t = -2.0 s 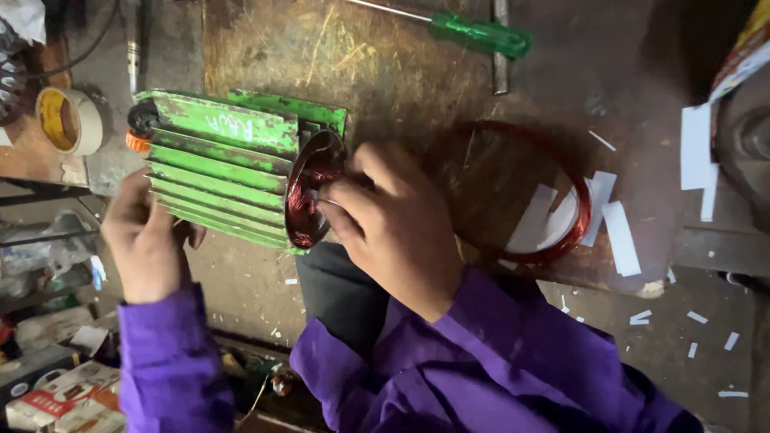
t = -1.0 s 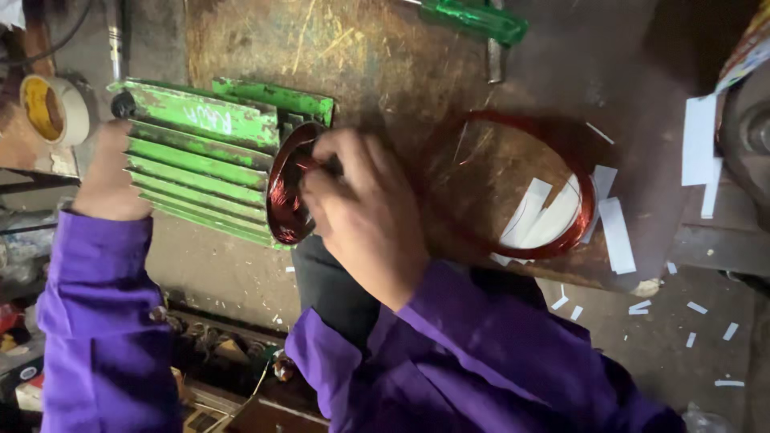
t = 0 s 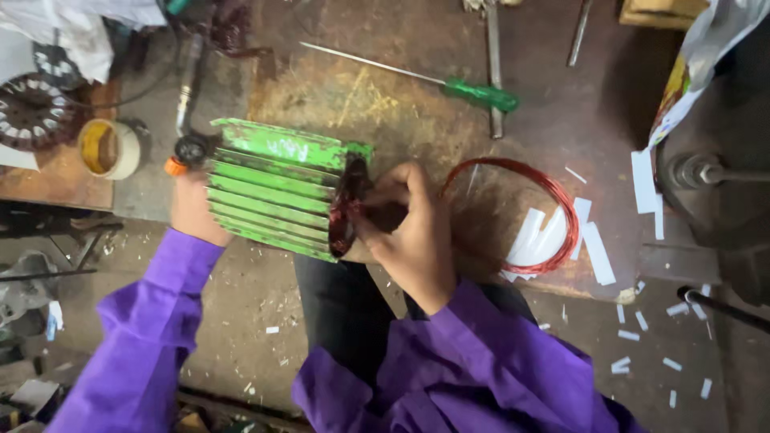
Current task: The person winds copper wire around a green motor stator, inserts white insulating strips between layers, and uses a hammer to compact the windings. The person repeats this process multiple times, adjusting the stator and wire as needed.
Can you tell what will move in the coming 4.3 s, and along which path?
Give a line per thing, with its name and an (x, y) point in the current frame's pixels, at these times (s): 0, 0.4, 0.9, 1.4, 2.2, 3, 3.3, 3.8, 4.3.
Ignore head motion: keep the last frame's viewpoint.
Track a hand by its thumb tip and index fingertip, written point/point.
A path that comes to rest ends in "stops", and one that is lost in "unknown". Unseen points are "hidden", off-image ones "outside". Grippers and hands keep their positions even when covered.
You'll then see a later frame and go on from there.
green finned motor stator: (284, 190) (288, 189) (295, 182) (300, 187) (304, 190) (288, 188) (291, 187) (287, 185) (295, 186)
left hand: (244, 187)/(247, 176) (265, 192)/(268, 183) (255, 186)/(249, 171) (267, 203)/(269, 180) (273, 198)/(290, 175) (257, 183)/(267, 166) (250, 178)/(261, 157) (253, 196)/(262, 169) (273, 200)/(287, 170)
right hand: (352, 212)/(378, 189) (352, 214)/(347, 201) (355, 210)/(356, 198) (360, 222)/(351, 199) (365, 196)/(353, 204) (358, 189)/(363, 167) (365, 193)/(367, 176) (370, 193)/(370, 180) (373, 196)/(376, 190)

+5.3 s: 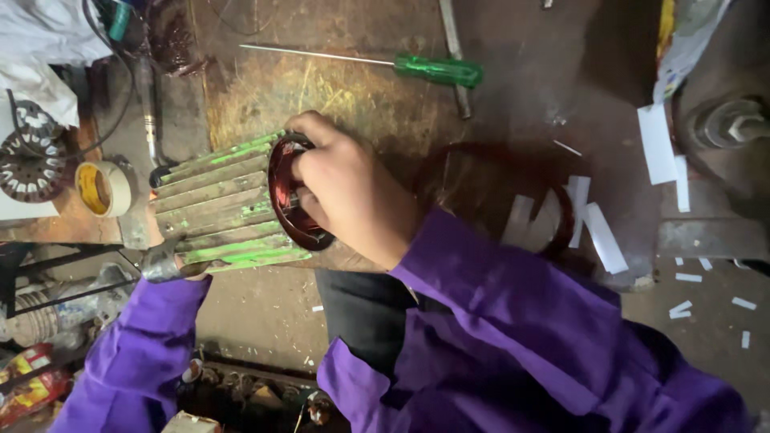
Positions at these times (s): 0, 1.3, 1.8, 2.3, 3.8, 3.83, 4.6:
green finned motor stator: (235, 202) (237, 202) (241, 207) (242, 206) (216, 217) stops
white insulating strip: (604, 238) (604, 238) (604, 238) (604, 238) (532, 327) (524, 333) (410, 380)
left hand: (187, 193)/(215, 176) (190, 196)/(212, 169) (211, 206)/(223, 172) (324, 238)/(320, 212) (397, 373)/(400, 351) (409, 379)/(410, 350) (413, 392)/(411, 371)
right hand: (305, 187)/(307, 178) (309, 183)/(321, 182) (308, 187)/(310, 181) (303, 189)/(308, 185) (543, 350)/(558, 343) (537, 353)/(550, 340) (421, 395)/(414, 376)

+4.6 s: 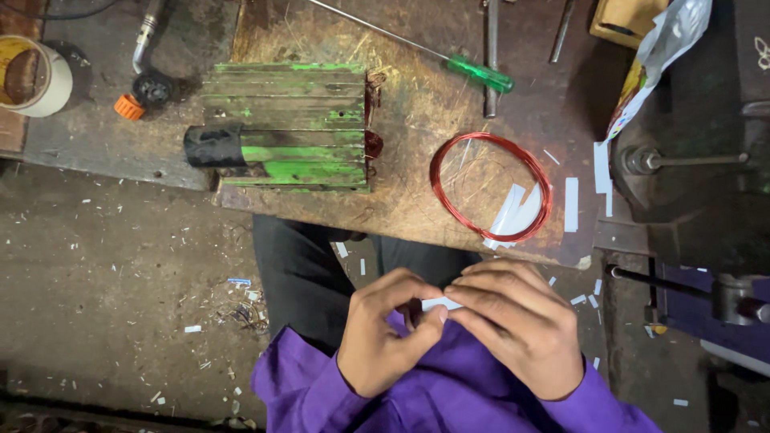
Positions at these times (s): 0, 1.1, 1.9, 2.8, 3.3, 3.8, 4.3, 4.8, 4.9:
green finned motor stator: (289, 127) (289, 127) (307, 116) (267, 137) (270, 136) (283, 123) (279, 125) (279, 136) (272, 141)
white insulating strip: (440, 304) (416, 260) (359, 127) (350, 132) (353, 131) (363, 121) (356, 121) hidden hidden
left hand: (443, 314)/(438, 300) (374, 264)/(372, 253) (182, 116)/(175, 115) (188, 97)/(222, 103) (189, 92)/(227, 101) (246, 135)/(258, 104) (226, 113)/(242, 93) (209, 113)/(232, 110) (200, 105)/(226, 111)
right hand: (455, 313)/(458, 289) (416, 262)/(416, 241) (374, 127)/(383, 120) (378, 128)/(377, 127) (368, 123)/(374, 124) (372, 115)/(381, 114) (385, 129)/(381, 121) (394, 141)/(370, 122) (396, 139)/(372, 122)

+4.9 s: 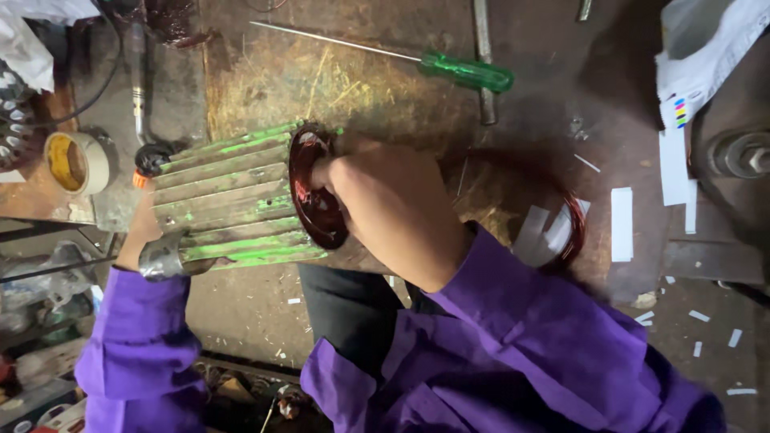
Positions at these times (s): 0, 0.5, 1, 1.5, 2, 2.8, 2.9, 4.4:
green finned motor stator: (243, 196) (209, 214) (173, 228) (178, 246) (201, 234) (217, 209) (230, 199) (201, 227)
left hand: (182, 158)/(216, 150) (65, 291)/(133, 218) (26, 211)/(113, 154) (80, 249)/(55, 234) (311, 303)/(257, 289) (295, 290)/(263, 275) (298, 281)/(268, 271) (297, 299)/(258, 295)
right hand: (364, 185)/(329, 172) (283, 182)/(285, 107) (231, 300)/(186, 292) (325, 334)/(309, 319) (297, 313)/(282, 295) (321, 275)/(297, 253) (326, 256)/(307, 237) (305, 292)/(282, 279)

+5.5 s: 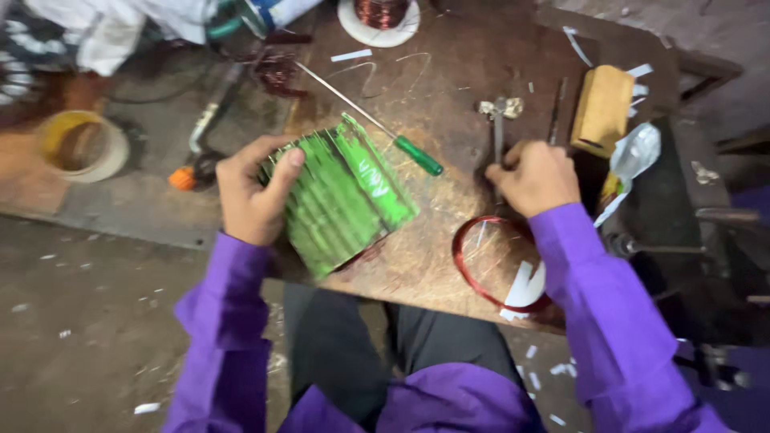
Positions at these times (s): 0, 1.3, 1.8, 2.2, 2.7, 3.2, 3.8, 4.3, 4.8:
green finned motor stator: (340, 195) (358, 161) (361, 159) (363, 149) (363, 139) (368, 140) (371, 142) (369, 152) (387, 141)
small metal-handled hammer: (498, 138) (508, 190) (542, 212) (423, 216) (465, 193) (520, 186) (562, 141) (541, 170) (541, 170)
left hand: (300, 149)/(295, 138) (341, 137)/(324, 145) (339, 128)/(320, 138) (347, 108)/(324, 127) (359, 80)/(320, 108) (367, 78)/(307, 119) (363, 93)/(338, 110) (375, 96)/(336, 110) (399, 87)/(329, 107)
right hand: (499, 172)/(517, 166) (543, 223)/(542, 177) (527, 247)/(539, 210) (477, 244)/(469, 212) (486, 222)/(489, 185) (518, 246)/(535, 206) (564, 180)/(577, 163) (411, 229)/(408, 206) (419, 215)/(419, 195)

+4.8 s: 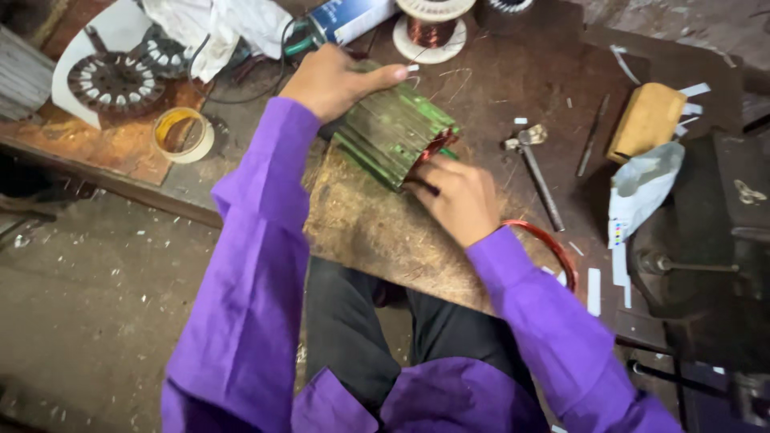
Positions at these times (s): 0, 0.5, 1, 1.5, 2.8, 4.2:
green finned motor stator: (391, 126) (366, 159) (396, 186) (382, 195) (392, 210) (394, 194)
left hand: (401, 79)/(347, 96) (343, 154)/(340, 156) (447, 297)/(427, 263) (397, 265)/(389, 243) (386, 278)/(388, 256) (320, 164)/(351, 160)
right hand: (411, 190)/(413, 173) (409, 279)/(423, 254) (452, 154)/(432, 144) (418, 255)/(428, 242) (409, 268)/(415, 248) (423, 241)/(434, 238)

